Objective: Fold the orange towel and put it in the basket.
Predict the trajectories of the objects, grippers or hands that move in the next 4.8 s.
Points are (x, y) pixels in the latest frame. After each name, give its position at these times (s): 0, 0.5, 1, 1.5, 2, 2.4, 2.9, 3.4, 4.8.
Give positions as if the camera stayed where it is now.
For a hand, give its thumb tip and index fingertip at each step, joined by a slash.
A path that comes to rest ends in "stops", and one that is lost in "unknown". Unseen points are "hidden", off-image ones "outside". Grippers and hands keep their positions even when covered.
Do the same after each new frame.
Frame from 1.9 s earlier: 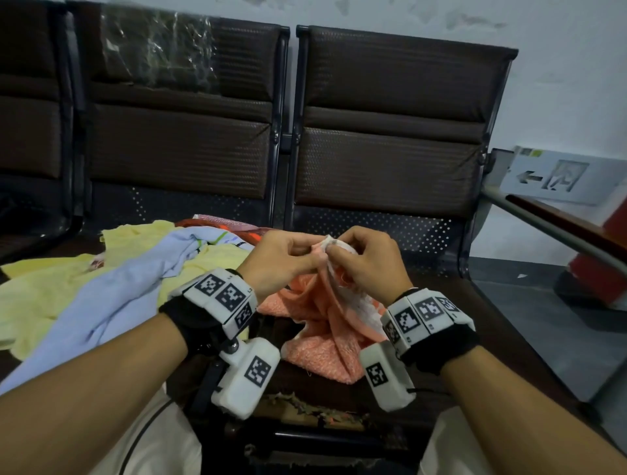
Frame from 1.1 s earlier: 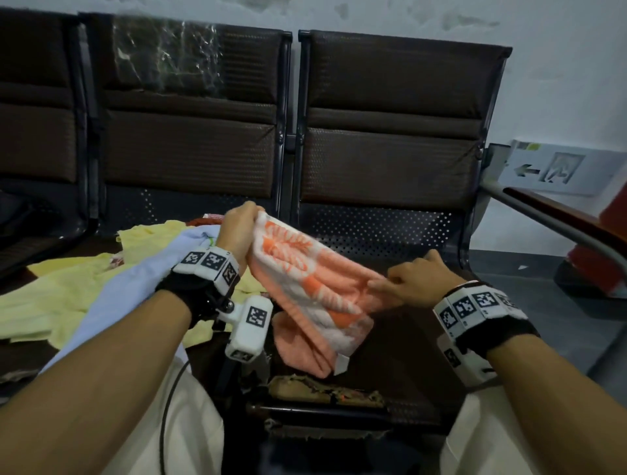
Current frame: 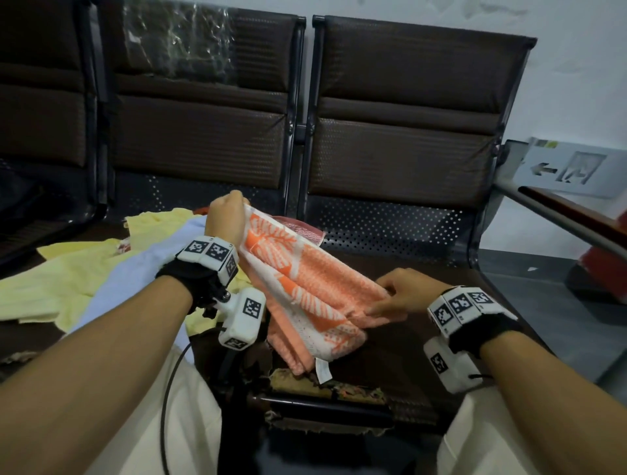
orange towel with leaf pattern: (309, 296) (328, 290) (355, 269) (378, 252) (357, 315) (349, 296) (340, 317) (332, 331) (334, 331)
left hand: (232, 196)/(248, 208) (253, 211)/(264, 221) (270, 208)/(273, 213) (248, 125)/(255, 134) (280, 188)/(293, 193) (264, 171)/(265, 179) (281, 210)/(282, 216) (292, 218)/(297, 222) (304, 236)/(315, 234)
right hand: (362, 310)/(373, 303) (407, 282)/(414, 279) (465, 239)/(452, 237) (531, 154)/(529, 148) (490, 204)/(483, 210) (490, 194)/(487, 190) (436, 241)/(434, 237) (373, 262)/(367, 247) (364, 265)/(369, 271)

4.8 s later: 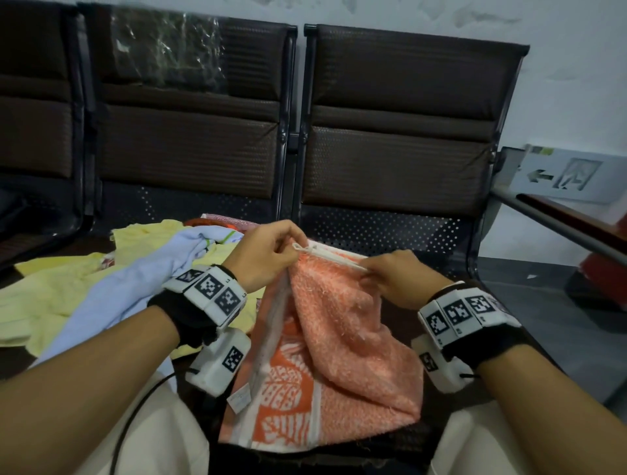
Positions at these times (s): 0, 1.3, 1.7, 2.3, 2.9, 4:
orange towel with leaf pattern: (328, 353) (349, 322) (384, 281) (374, 196) (375, 406) (367, 349)
left hand: (296, 250)/(307, 247) (321, 197)/(318, 199) (311, 142)/(304, 161) (325, 79)/(329, 90) (328, 359)/(330, 364) (365, 377)/(361, 357)
right hand: (360, 280)/(365, 285) (410, 209)/(400, 202) (430, 130)/(447, 116) (437, 110)/(450, 117) (410, 378)/(423, 389) (399, 404)/(385, 365)

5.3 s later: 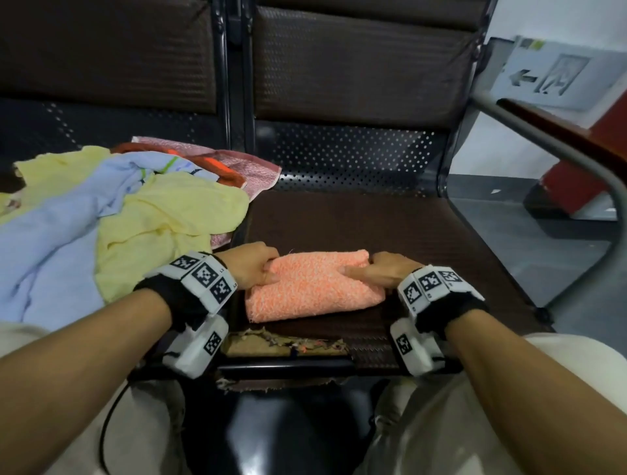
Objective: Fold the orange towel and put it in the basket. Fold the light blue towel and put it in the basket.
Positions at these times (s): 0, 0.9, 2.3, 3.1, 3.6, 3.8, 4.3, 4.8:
orange towel with leaf pattern: (312, 285) outside outside outside hidden hidden hidden hidden
light blue towel: (54, 245) (54, 245) (54, 245) (54, 245) (54, 245) (54, 245) outside outside
left hand: (278, 280)/(270, 273) (466, 301)/(473, 249) (548, 474)/(537, 468) (477, 171)/(468, 179) (150, 242)/(150, 222) (124, 251)/(118, 224) (44, 236)/(31, 237) (158, 142)/(165, 146)
right hand: (337, 269)/(366, 273) (591, 238)/(588, 179) outside/(578, 455) (511, 204)/(500, 203) (228, 213)/(227, 212) (187, 240)/(186, 238) (161, 245)/(161, 244) (190, 169)/(187, 183)

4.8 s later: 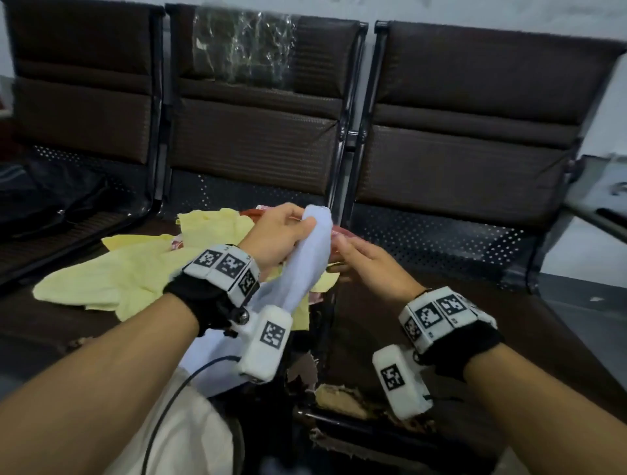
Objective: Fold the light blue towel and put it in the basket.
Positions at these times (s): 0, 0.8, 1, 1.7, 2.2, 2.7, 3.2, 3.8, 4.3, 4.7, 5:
light blue towel: (289, 279) (422, 320) (426, 326) (438, 335) (424, 325) (419, 313) (397, 310) (396, 305) (389, 268) (399, 326) (403, 327)
left hand: (317, 219)/(320, 222) (395, 284)/(406, 274) (399, 290)/(402, 278) (413, 268)/(401, 265) (395, 264)/(387, 258) (359, 251)/(347, 254) (329, 225)/(326, 237) (384, 228)/(384, 241) (324, 186)/(325, 200) (369, 266)/(379, 248) (381, 280)/(398, 262)
right hand: (335, 240)/(323, 249) (419, 279)/(408, 275) (414, 287)/(415, 281) (429, 285)/(430, 267) (434, 243)/(432, 246) (458, 262)/(479, 264) (458, 294)/(469, 307) (397, 277)/(409, 274) (455, 230)/(459, 246) (419, 288)/(416, 280) (392, 299)/(385, 297)

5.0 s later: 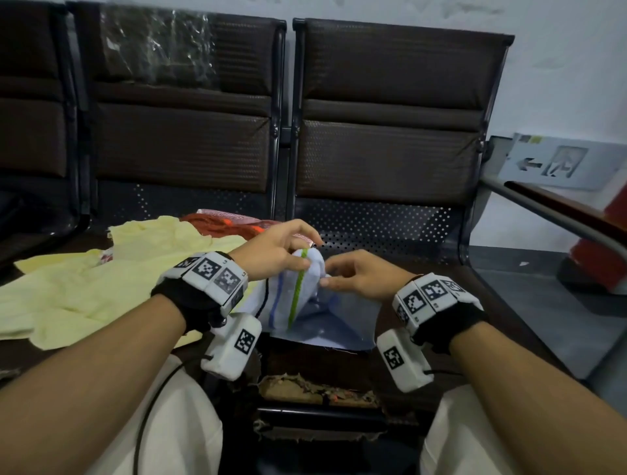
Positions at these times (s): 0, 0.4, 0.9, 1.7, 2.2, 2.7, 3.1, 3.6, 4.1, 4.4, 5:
light blue towel: (315, 304) (319, 277) (323, 291) (314, 290) (315, 293) (307, 283) (299, 288) (293, 288) (296, 290) (295, 287) (300, 296)
left hand: (308, 265)/(321, 246) (312, 239)/(287, 248) (302, 252)/(311, 256) (307, 240)/(313, 236) (315, 241)/(319, 235) (292, 228)/(300, 227) (278, 224)/(289, 227) (243, 240)/(255, 235) (235, 225)/(251, 219) (236, 226)/(248, 227) (213, 217)/(231, 219)
right hand: (320, 282)/(315, 281) (347, 209)/(348, 215) (362, 232)/(369, 234) (322, 238)/(319, 245) (318, 236)/(324, 249) (319, 247)/(337, 254) (321, 288)/(333, 281) (339, 241)/(348, 239) (328, 273)/(338, 290) (372, 270)/(380, 273) (383, 289)/(385, 287)

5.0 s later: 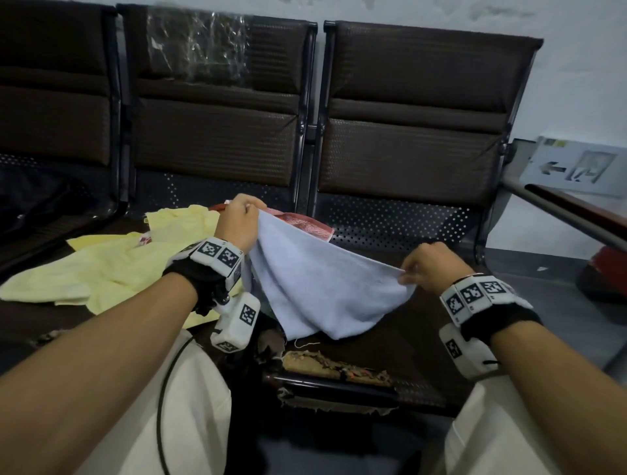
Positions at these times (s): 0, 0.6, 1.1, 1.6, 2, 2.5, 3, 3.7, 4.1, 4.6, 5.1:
light blue towel: (323, 281) (343, 255) (386, 226) (360, 308) (348, 330) (347, 338) (344, 338) (347, 325) (352, 284) (388, 175) (374, 339)
left hand: (249, 205)/(264, 208) (260, 194)/(267, 197) (238, 64)/(257, 70) (303, 187)/(313, 184) (330, 229)/(335, 226) (350, 246)/(356, 243) (338, 251)/(351, 244) (328, 229)/(338, 216) (324, 157)/(336, 164) (336, 139)/(354, 136) (331, 311)/(349, 310)
right hand: (400, 280)/(402, 278) (446, 169)/(449, 168) (551, 55)/(555, 64) (447, 205)/(444, 200) (393, 245)/(386, 244) (350, 251)/(360, 253) (356, 264)/(373, 270) (395, 234)/(398, 245) (420, 161)/(414, 172) (432, 146)/(432, 147) (409, 331)/(406, 329)

